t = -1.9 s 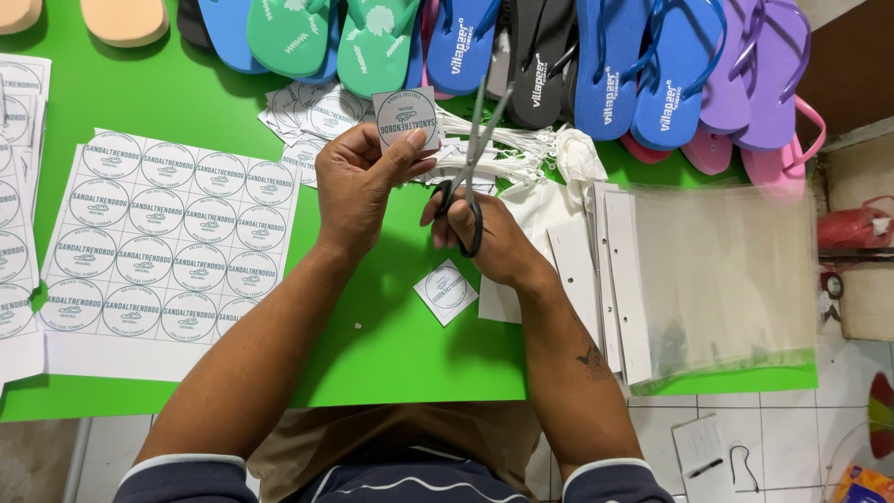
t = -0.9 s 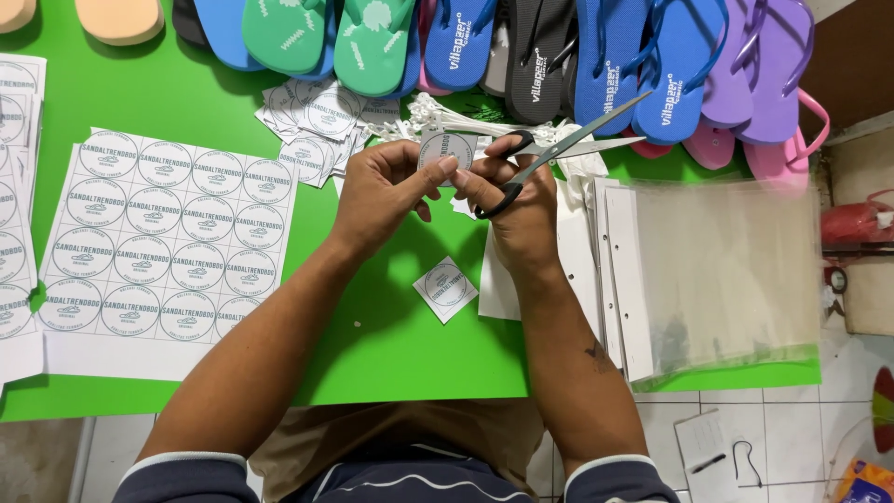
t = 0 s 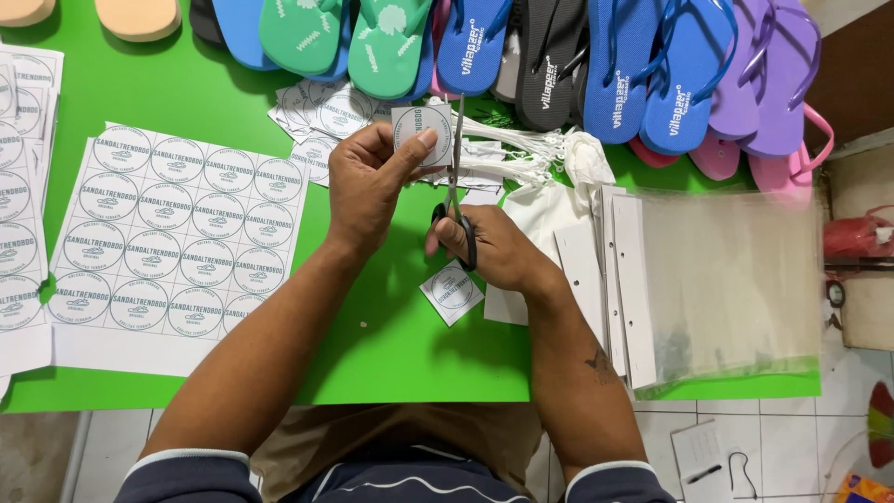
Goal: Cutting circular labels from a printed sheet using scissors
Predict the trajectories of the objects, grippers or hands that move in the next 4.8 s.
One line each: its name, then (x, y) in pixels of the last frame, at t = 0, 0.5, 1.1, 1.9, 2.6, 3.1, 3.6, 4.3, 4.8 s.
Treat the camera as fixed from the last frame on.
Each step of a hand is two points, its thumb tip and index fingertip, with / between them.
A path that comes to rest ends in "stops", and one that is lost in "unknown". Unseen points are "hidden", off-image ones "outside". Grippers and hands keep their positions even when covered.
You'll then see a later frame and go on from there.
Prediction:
black-handled scissors: (454, 189) (454, 189) (452, 190) (450, 187) (449, 185) (449, 184) (468, 170) (557, 158) (533, 152)
square paper label with round logo: (422, 136) (423, 137) (420, 136) (417, 135) (416, 135) (415, 134) (415, 132) (451, 163) (435, 138)
left hand: (429, 136)/(422, 146) (431, 139)/(423, 150) (431, 135)/(424, 148) (431, 132)/(423, 146) (426, 133)/(417, 148) (425, 134)/(416, 148) (426, 132)/(417, 146) (458, 160)/(446, 166) (447, 147)/(437, 155)
right hand: (437, 213)/(428, 252) (433, 215)/(437, 257) (430, 215)/(441, 259) (428, 213)/(443, 261) (429, 214)/(438, 259) (427, 215)/(436, 258) (443, 198)/(443, 244) (474, 174)/(508, 161) (491, 168)/(473, 173)

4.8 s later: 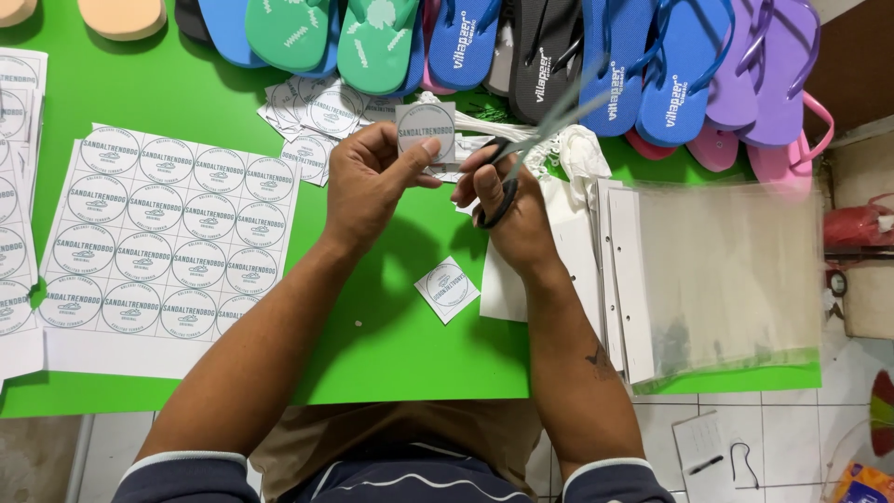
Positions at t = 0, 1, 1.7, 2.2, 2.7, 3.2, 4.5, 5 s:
black-handled scissors: (525, 145) (441, 186) (442, 186) (441, 184) (440, 181) (478, 160) (580, 149) (561, 147)
square paper label with round logo: (426, 133) (405, 119) (405, 119) (403, 118) (401, 116) (404, 115) (476, 141) (453, 152)
left hand: (438, 142)/(429, 150) (418, 127)/(409, 136) (419, 127)/(410, 136) (416, 126)/(408, 136) (415, 123)/(405, 135) (417, 126)/(408, 138) (425, 129)/(428, 139) (447, 155)/(438, 160)
right hand: (482, 162)/(466, 168) (421, 212)/(428, 257) (421, 213)/(436, 258) (418, 213)/(438, 260) (418, 215)/(433, 259) (447, 175)/(434, 222) (497, 149)/(533, 143) (477, 158)/(514, 148)

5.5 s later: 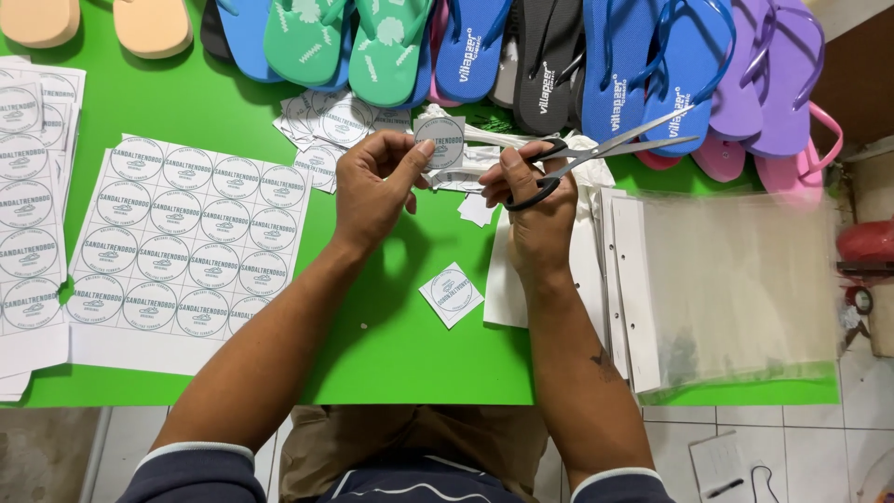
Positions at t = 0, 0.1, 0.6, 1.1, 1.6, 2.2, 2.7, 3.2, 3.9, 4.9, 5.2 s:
black-handled scissors: (587, 154) (585, 154) (571, 155) (566, 156) (587, 161) (602, 161) (604, 159) (600, 160) (569, 153) stops
square paper label with round logo: (439, 142) (435, 138) (328, 113) (328, 122) (336, 123) (345, 126) stops
square paper label with round logo: (451, 295) (451, 295) (451, 295) (451, 295) (451, 295) (451, 295) (453, 294) (457, 190) (465, 175) (464, 147) (456, 153)
left hand: (430, 143)/(426, 152) (425, 137)/(421, 148) (308, 103)/(308, 121) (336, 118)/(321, 114) (363, 127)/(332, 123) (433, 182)/(430, 170) (445, 309)/(453, 277) (471, 200)/(460, 147) (441, 147)/(441, 137) (447, 159)/(443, 164) (453, 160)/(449, 162)
right hand: (508, 149)/(522, 152) (506, 150)/(521, 151) (489, 164)/(503, 162) (486, 167)/(499, 164) (508, 157)/(523, 162) (527, 150)/(538, 153) (526, 147)/(541, 153) (518, 144)/(539, 145) (491, 157)/(529, 143) (495, 158)/(531, 145) (486, 162)/(523, 148)

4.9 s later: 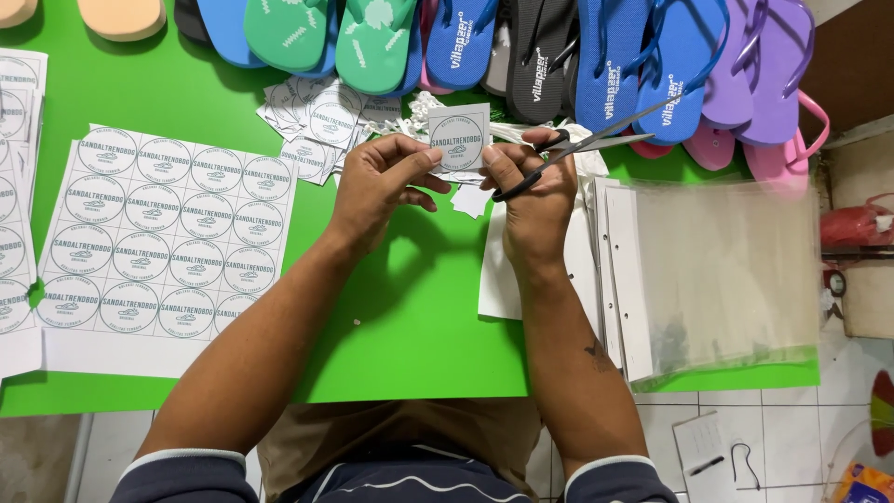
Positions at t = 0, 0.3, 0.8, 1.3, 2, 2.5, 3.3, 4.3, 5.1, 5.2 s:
black-handled scissors: (567, 149) (562, 148) (505, 148) (447, 186) (557, 140) (552, 143) (478, 151) (436, 186) stops
square paper label with round logo: (458, 138) (450, 144) (442, 153) (449, 150) (438, 145) (439, 146) (399, 113) stops
left hand: (442, 151)/(437, 156) (448, 153)/(443, 154) (455, 163)/(454, 162) (451, 168)/(440, 175) (442, 152)/(427, 165) (446, 159)/(433, 168) (412, 123)/(408, 128) (414, 123)/(409, 136) stops
right hand: (491, 150)/(526, 136) (481, 153)/(518, 139) (446, 190)/(439, 180) (418, 218)/(419, 218) (477, 150)/(491, 145) (465, 161)/(496, 141) (460, 177)/(429, 199) (418, 217)/(429, 249) stops

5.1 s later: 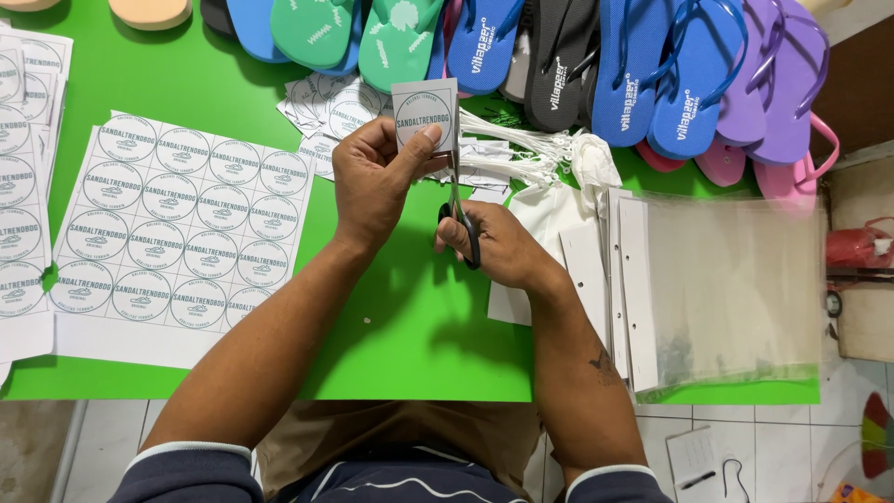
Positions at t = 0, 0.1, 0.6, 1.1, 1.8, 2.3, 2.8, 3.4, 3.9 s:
square paper label with round logo: (425, 116) (425, 116) (424, 116) (423, 117) (419, 115) (417, 115) (416, 113) (409, 120) (401, 125)
left hand: (437, 128)/(431, 140) (439, 127)/(431, 140) (439, 127)/(432, 140) (436, 125)/(430, 138) (432, 125)/(424, 136) (431, 124)/(424, 135) (430, 124)/(423, 133) (418, 106)/(418, 117) (409, 107)/(406, 120)
right hand: (438, 216)/(443, 248) (438, 216)/(445, 248) (438, 216)/(445, 248) (434, 214)/(445, 248) (431, 216)/(447, 250) (430, 215)/(443, 250) (429, 215)/(445, 252) (426, 221)/(444, 253) (420, 229)/(440, 257)

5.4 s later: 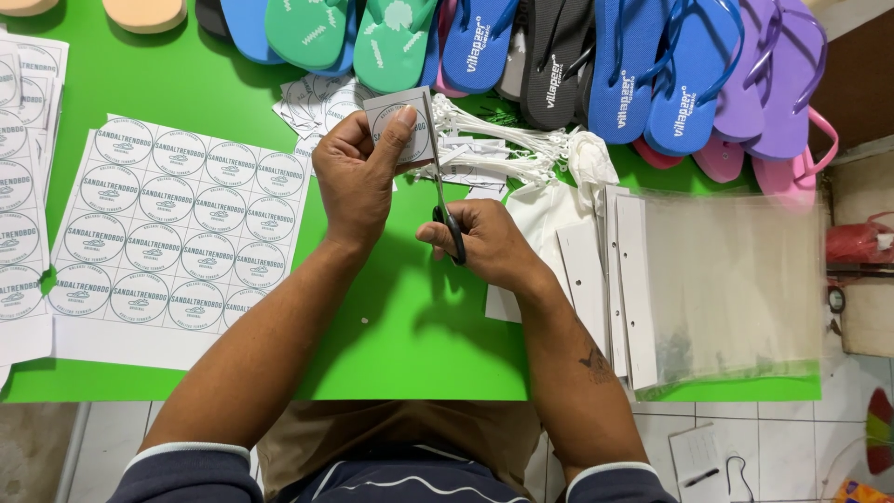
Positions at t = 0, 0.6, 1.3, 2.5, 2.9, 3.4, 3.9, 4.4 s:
black-handled scissors: (439, 182) (444, 179) (558, 146) (565, 150) (559, 146) (463, 176) (454, 186) (452, 185)
square paper label with round logo: (400, 127) (407, 134) (412, 135) (460, 147) (455, 148) (415, 110) (422, 119) (425, 121)
left hand: (400, 117)/(397, 128) (408, 125)/(403, 137) (422, 123)/(419, 135) (469, 156)/(457, 166) (466, 156)/(455, 163) (420, 127)/(414, 134) (438, 129)/(427, 140) (438, 130)/(427, 145)
right hand: (415, 226)/(437, 253) (418, 221)/(437, 250) (520, 149)/(491, 159) (486, 162)/(524, 148) (485, 164)/(521, 148) (439, 207)/(432, 228) (435, 214)/(438, 248) (434, 214)/(442, 250)

